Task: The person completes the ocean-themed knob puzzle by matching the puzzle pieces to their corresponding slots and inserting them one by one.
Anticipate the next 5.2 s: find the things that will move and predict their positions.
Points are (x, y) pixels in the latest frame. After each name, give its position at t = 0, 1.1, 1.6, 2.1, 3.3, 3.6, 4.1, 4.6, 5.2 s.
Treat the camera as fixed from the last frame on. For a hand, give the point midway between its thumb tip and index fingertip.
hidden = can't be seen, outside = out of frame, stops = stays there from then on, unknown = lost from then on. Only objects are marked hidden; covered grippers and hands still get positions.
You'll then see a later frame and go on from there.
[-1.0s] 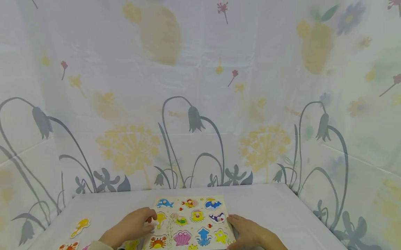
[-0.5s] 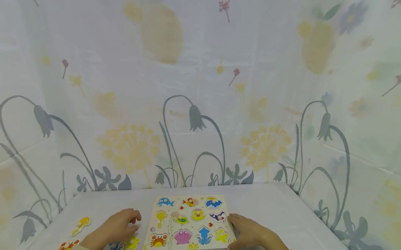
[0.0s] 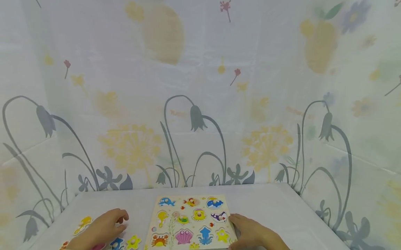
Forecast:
yellow seahorse puzzle piece: (83, 224) hidden (82, 222) hidden (84, 222) (86, 221) (87, 221) (94, 218) (115, 213)
left hand: (130, 224) (96, 225) (91, 224) unknown

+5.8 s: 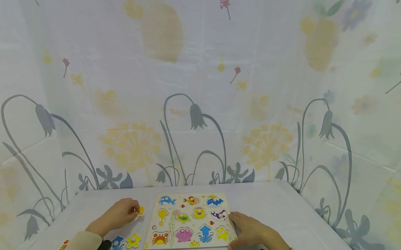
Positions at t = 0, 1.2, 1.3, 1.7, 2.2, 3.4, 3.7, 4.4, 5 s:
yellow seahorse puzzle piece: (139, 212) (162, 216) (162, 216) (163, 215) (163, 215) (164, 215) (164, 215) stops
left hand: (141, 214) (164, 216) (164, 216) (165, 215) (166, 216) (166, 216) (167, 216) (155, 217) (146, 225)

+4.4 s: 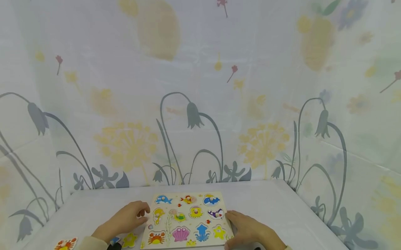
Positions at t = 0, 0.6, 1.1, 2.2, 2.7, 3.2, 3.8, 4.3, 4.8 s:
yellow starfish puzzle piece: (130, 240) (130, 240) (130, 240) (131, 241) (132, 242) (132, 241) (133, 240) (137, 239) (152, 235)
left hand: (152, 217) (142, 224) (138, 231) (135, 239) (134, 239) (133, 240) (136, 238) (140, 237) (154, 232)

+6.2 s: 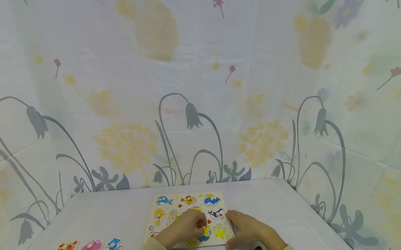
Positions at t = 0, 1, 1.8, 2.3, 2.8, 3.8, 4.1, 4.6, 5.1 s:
yellow starfish puzzle piece: (206, 231) (221, 233) (220, 233) (221, 233) (222, 233) (222, 233) (222, 233) (221, 231) (220, 231)
left hand: (207, 228) (221, 231) (222, 230) (222, 230) (224, 230) (223, 230) (223, 231) (223, 230) (218, 234)

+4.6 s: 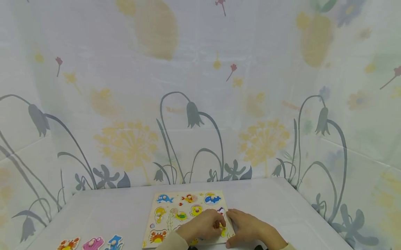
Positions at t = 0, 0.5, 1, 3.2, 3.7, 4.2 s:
left hand: (224, 229) (218, 232) (201, 239) unknown

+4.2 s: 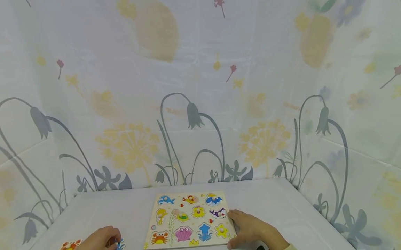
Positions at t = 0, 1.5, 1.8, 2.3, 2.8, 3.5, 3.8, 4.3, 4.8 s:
blue squid puzzle piece: (119, 244) (167, 227) (179, 226) (195, 231) (204, 233) (206, 234) stops
left hand: (123, 242) (171, 223) (183, 222) (198, 226) (205, 228) (209, 229) stops

